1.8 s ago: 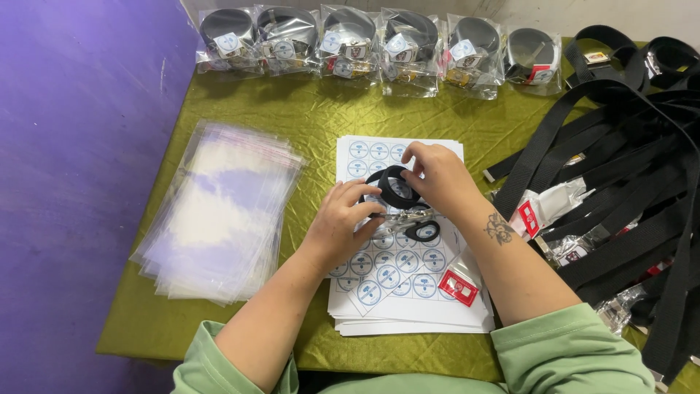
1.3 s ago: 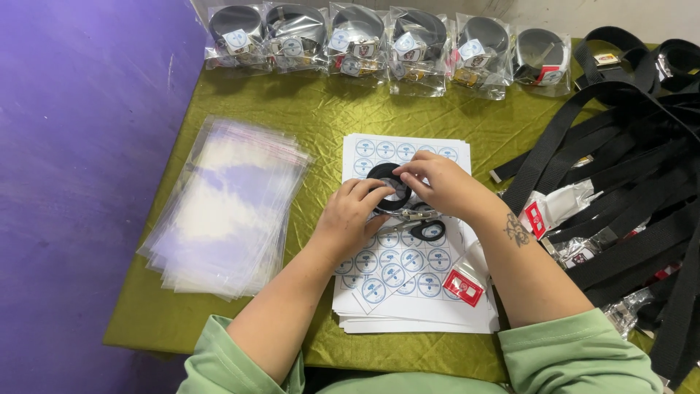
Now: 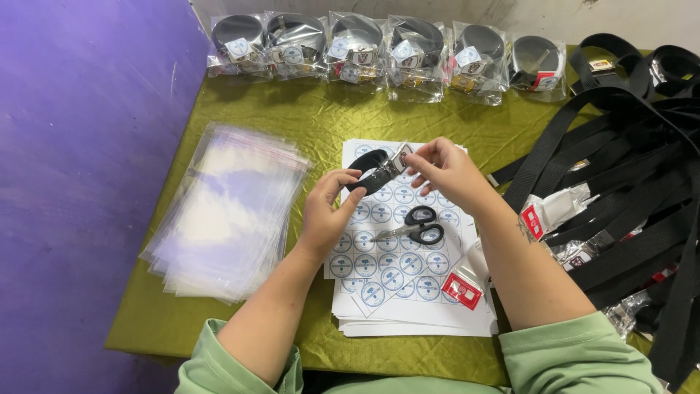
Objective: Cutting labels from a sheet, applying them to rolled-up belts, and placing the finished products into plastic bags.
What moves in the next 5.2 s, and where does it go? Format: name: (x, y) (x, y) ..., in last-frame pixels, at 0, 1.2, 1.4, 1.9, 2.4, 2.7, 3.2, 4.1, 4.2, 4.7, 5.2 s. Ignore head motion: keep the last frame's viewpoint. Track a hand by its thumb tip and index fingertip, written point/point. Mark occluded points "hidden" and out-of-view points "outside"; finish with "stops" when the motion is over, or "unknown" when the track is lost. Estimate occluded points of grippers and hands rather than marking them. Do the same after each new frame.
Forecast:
black belt with silver buckle: (374, 171) (425, 162) (427, 161) (437, 158) (432, 158) (430, 160) (424, 162) (412, 159) (410, 161) (410, 160) (403, 160)
clear plastic bag: hidden (241, 200) (249, 195) (302, 229) (320, 173) (317, 158) (316, 154) stops
left hand: (365, 189)/(359, 186) (298, 184)/(295, 185) (315, 174)/(315, 172) (379, 228)/(367, 218) (369, 213)/(378, 206) (380, 213)/(370, 196) (343, 196)/(350, 184) (344, 195)/(352, 185) (347, 195)/(353, 186) (344, 197)/(348, 188) (340, 197)/(348, 190)
right hand: (405, 159)/(415, 159) (430, 187)/(424, 172) (432, 185)/(427, 173) (439, 191)/(439, 168) (431, 190)/(432, 171) (429, 191)/(429, 176) (425, 193)/(424, 177) stops

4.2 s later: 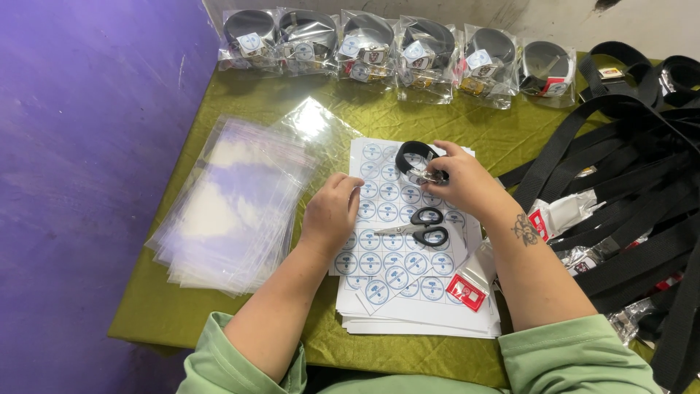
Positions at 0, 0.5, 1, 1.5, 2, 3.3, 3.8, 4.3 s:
black belt with silver buckle: (419, 162) (418, 161) (412, 160) (397, 174) (390, 182) (380, 153) (365, 166) (361, 169)
clear plastic bag: (328, 151) (327, 150) (326, 148) (342, 131) (339, 139) (345, 134) (339, 140) (344, 160)
left hand: (354, 194)/(361, 185) (351, 196)/(356, 187) (347, 196)/(356, 188) (343, 186)/(349, 174) (356, 188)/(363, 169) (403, 226)/(417, 202) (352, 184)/(360, 153) (384, 202)/(386, 170)
right hand: (427, 190)/(429, 175) (430, 188)/(432, 173) (430, 191)/(430, 176) (416, 203)/(416, 187) (406, 210)/(410, 197) (392, 184)/(391, 165) (372, 196)/(375, 180) (371, 204)/(371, 183)

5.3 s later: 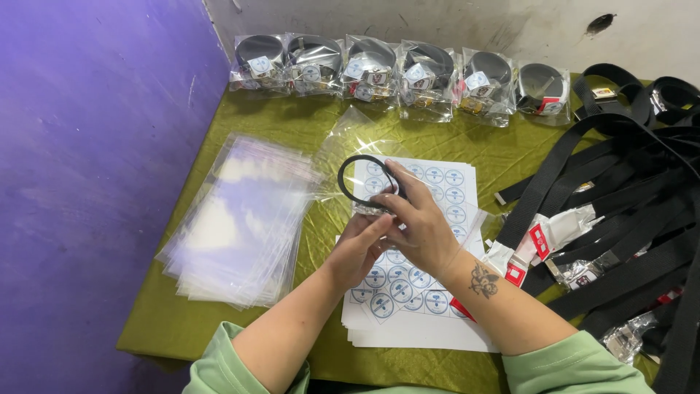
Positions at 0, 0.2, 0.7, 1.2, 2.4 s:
black belt with silver buckle: (366, 184) (364, 185) (358, 181) (372, 171) (379, 176)
clear plastic bag: (377, 181) (377, 185) (374, 184) (389, 185) (396, 199)
left hand: (381, 213)/(395, 199) (346, 188)/(356, 171) (343, 190)/(344, 165) (348, 190)/(359, 173) (374, 203)/(368, 179)
right hand: (370, 216)/(376, 199) (369, 220)/(372, 193) (376, 213)/(367, 196) (382, 209)/(377, 189) (374, 215)/(378, 195)

